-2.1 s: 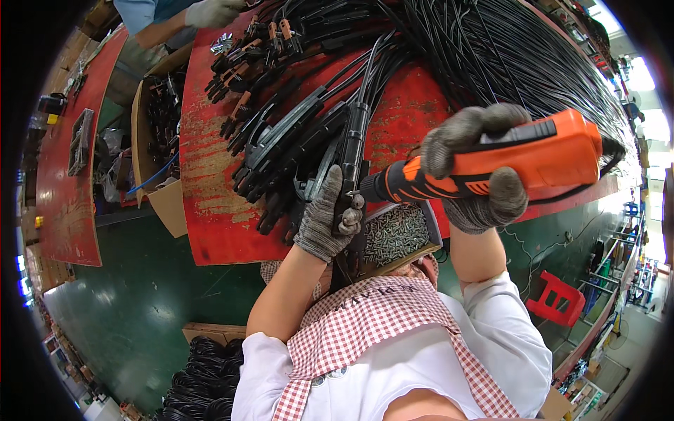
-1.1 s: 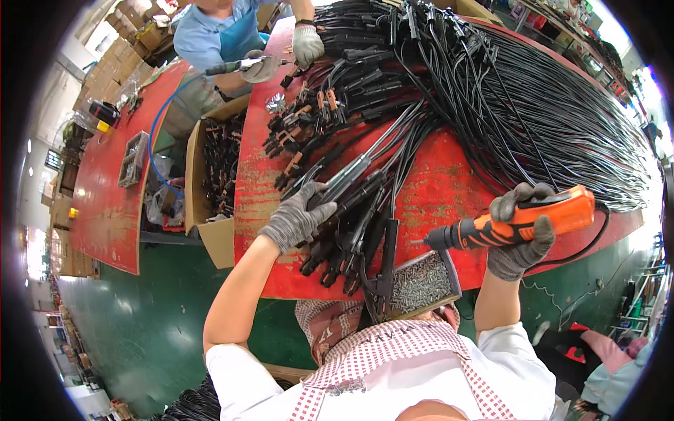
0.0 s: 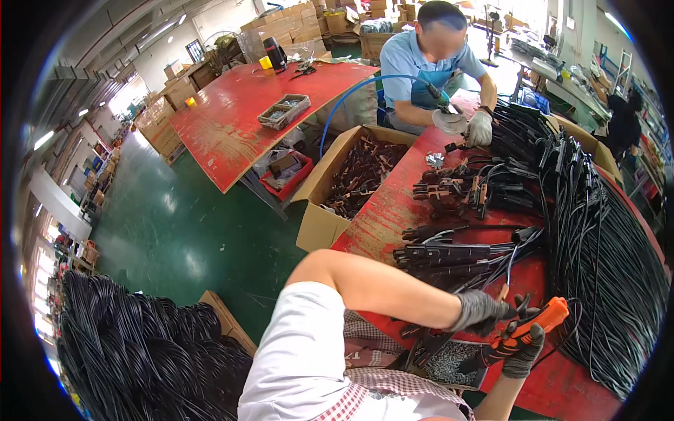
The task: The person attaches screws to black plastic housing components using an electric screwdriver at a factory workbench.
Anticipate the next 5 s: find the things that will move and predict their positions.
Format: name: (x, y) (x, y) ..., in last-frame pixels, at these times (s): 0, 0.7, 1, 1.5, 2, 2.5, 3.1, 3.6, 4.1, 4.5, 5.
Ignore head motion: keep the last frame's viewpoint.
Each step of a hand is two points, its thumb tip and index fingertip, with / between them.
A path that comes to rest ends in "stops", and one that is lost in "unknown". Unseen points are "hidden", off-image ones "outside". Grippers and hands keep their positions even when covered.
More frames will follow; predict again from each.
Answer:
orange electric screwdriver: (524, 330) (523, 345) (535, 338) (523, 341) (516, 335) (511, 344) (528, 365) (514, 363) (513, 359) (526, 361) (544, 342)
black electrode holder with cable: (499, 308) (492, 327) (493, 324) (493, 323) (493, 314) (482, 301) (465, 290) (461, 295) stops
left hand: (511, 313)/(503, 320) (532, 234)/(521, 230) (521, 250)/(515, 249) (515, 294)/(507, 301) (515, 275)/(509, 289) (476, 280)/(495, 302) (463, 287)/(472, 298) (455, 294)/(464, 307) (455, 293)/(464, 305) (454, 291)/(464, 306) (452, 291)/(461, 312)
right hand: (539, 327)/(534, 310) (533, 344)/(528, 327) (546, 336)/(538, 320) (543, 331)/(532, 317) (538, 322)/(524, 313) (533, 328)/(524, 317) (538, 369)/(546, 347) (506, 362)/(519, 346) (503, 357)/(513, 341) (530, 368)/(542, 346) (565, 359)/(583, 324)

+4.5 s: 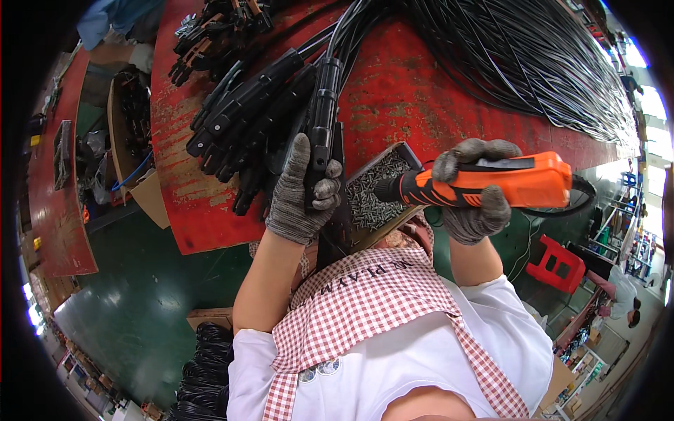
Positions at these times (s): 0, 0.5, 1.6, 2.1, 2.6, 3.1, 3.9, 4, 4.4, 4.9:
orange electric screwdriver: (481, 184) (504, 159) (486, 153) (491, 153) (485, 154) (483, 110) (522, 144) (515, 144) (509, 137) (509, 131)
black electrode holder with cable: (322, 124) (325, 127) (325, 128) (324, 127) (322, 127) (332, 127) (283, 120) (298, 112) stops
black electrode holder with cable: hidden hidden hidden hidden hidden hidden hidden hidden (214, 25) outside
left hand: (297, 139)/(330, 142) (296, 140)/(330, 153) (302, 141)/(328, 156) (315, 150)/(327, 159) (296, 138)/(326, 151) (311, 138)/(334, 148) (264, 150)/(250, 127) (236, 141)/(221, 122) (248, 42)/(215, 43) outside
right hand: (496, 195)/(493, 146) (565, 189)/(568, 107) (537, 172)/(542, 95) (543, 171)/(546, 96) (535, 175)/(534, 96) (445, 177)/(413, 78) (554, 160)/(550, 100) (542, 156)/(537, 105) (528, 140)/(520, 103) (523, 131)/(518, 103)

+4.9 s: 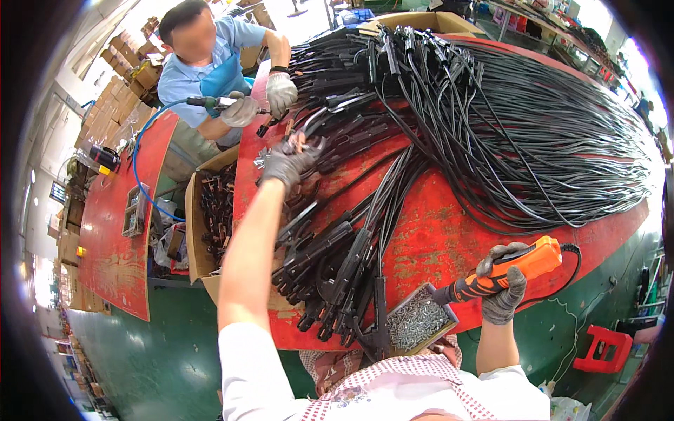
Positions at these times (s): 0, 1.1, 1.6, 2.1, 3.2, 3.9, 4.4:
orange electric screwdriver: (502, 272) (493, 291) (471, 284) (475, 279) (471, 288) (471, 321) (464, 321)
black electrode holder with cable: (298, 145) (326, 209) (427, 292) (438, 287) (376, 271) (386, 275) (375, 274)
left hand: (315, 152)/(301, 143) (324, 227)/(326, 228) (415, 218)/(416, 228) (417, 159)/(421, 168) (370, 259)/(394, 259) (373, 269)/(391, 290) (368, 280)/(374, 281)
right hand: (512, 270)/(512, 244) (496, 289)/(493, 264) (486, 279)/(465, 258) (494, 266)/(477, 251) (487, 267)/(475, 251) (468, 328)/(470, 295) (455, 326)/(451, 299)

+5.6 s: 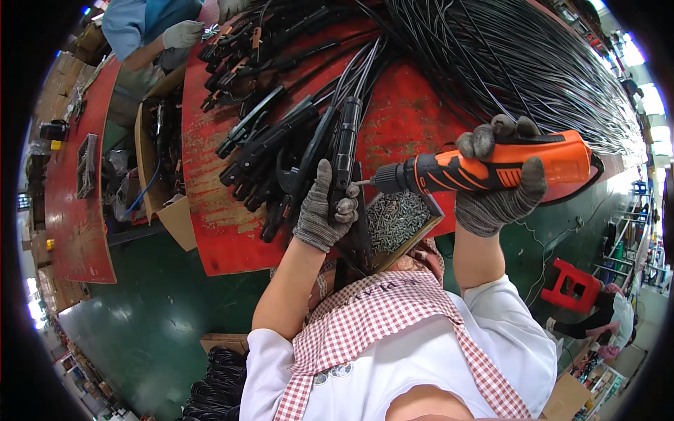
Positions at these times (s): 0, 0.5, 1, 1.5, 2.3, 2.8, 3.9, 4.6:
orange electric screwdriver: (487, 168) (470, 155) (472, 158) (462, 139) (502, 161) (492, 152) (442, 171) (463, 169)
black electrode holder with cable: (344, 155) (343, 154) (343, 154) (347, 157) (322, 134) (315, 147) (315, 147) hidden
black electrode holder with cable: hidden hidden hidden hidden hidden hidden (374, 151) (396, 158)
left hand: (320, 162)/(348, 171) (322, 162)/(349, 174) (333, 169)/(347, 181) (329, 165)/(351, 174) (307, 133)/(317, 146) (251, 114)/(235, 123) (398, 168)/(385, 163) (368, 69)/(381, 79)
right hand: (538, 168)/(528, 119) (507, 149)/(497, 105) (505, 156)/(498, 110) (437, 170)/(419, 108) (551, 166)/(539, 115) (508, 150)/(500, 118) (457, 155)/(436, 141) (478, 147)/(448, 138)

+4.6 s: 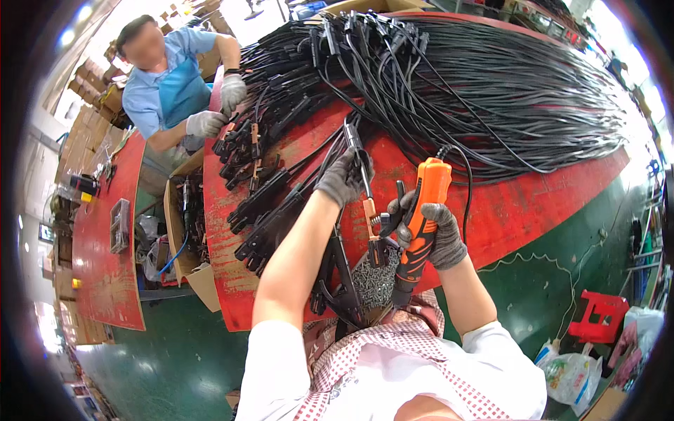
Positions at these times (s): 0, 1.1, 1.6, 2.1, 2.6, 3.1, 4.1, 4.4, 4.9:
orange electric screwdriver: (420, 228) (446, 244) (442, 262) (438, 259) (445, 241) (409, 210) stops
black electrode holder with cable: (374, 226) (327, 209) (330, 221) (333, 223) (336, 224) stops
left hand: (349, 149)/(361, 156) (307, 214)/(348, 210) (317, 225)/(332, 236) (314, 226)/(337, 241) (314, 231)/(340, 237) (316, 232)/(340, 240) (317, 232)/(338, 240) (328, 237)/(339, 243) (327, 237)/(338, 242)
right hand: (430, 206)/(406, 204) (447, 240)/(439, 215) (431, 268)/(430, 240) (426, 262)/(425, 239) (480, 241)/(473, 192) (428, 203)/(421, 162) (429, 201)/(416, 165) (430, 207)/(421, 169) (424, 206)/(419, 168)

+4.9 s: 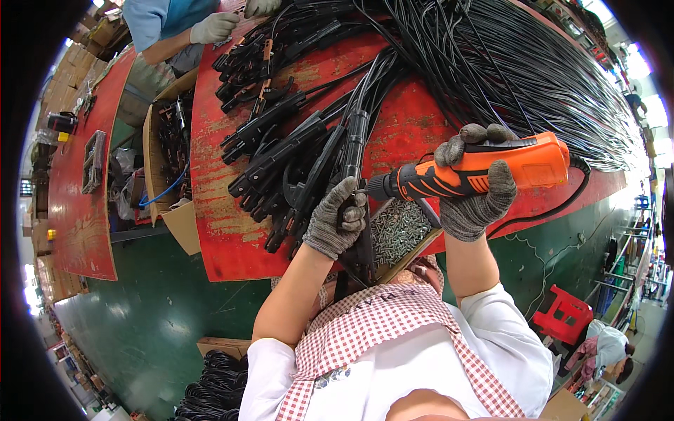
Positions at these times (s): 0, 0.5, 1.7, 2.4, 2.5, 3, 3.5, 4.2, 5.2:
orange electric screwdriver: (476, 169) (461, 136) (443, 122) (446, 140) (449, 148) (490, 167) (490, 171) (476, 162) (468, 157)
black electrode holder with cable: (353, 166) (355, 166) (354, 168) (358, 166) (355, 169) (357, 164) (325, 166) stops
left hand: (345, 180)/(357, 188) (337, 174)/(359, 181) (341, 177)/(358, 181) (346, 177)/(358, 185) (346, 176)/(354, 189) (349, 169)/(358, 179) (270, 142)/(257, 130) (273, 106)/(249, 96) (259, 106)/(245, 96)
right hand: (500, 171)/(496, 128) (447, 154)/(435, 101) (408, 152)/(396, 92) (431, 169)/(412, 133) (435, 167)/(415, 129) (518, 169)/(507, 122) (513, 165)/(507, 140) (494, 153)/(487, 137) (483, 142)/(476, 130)

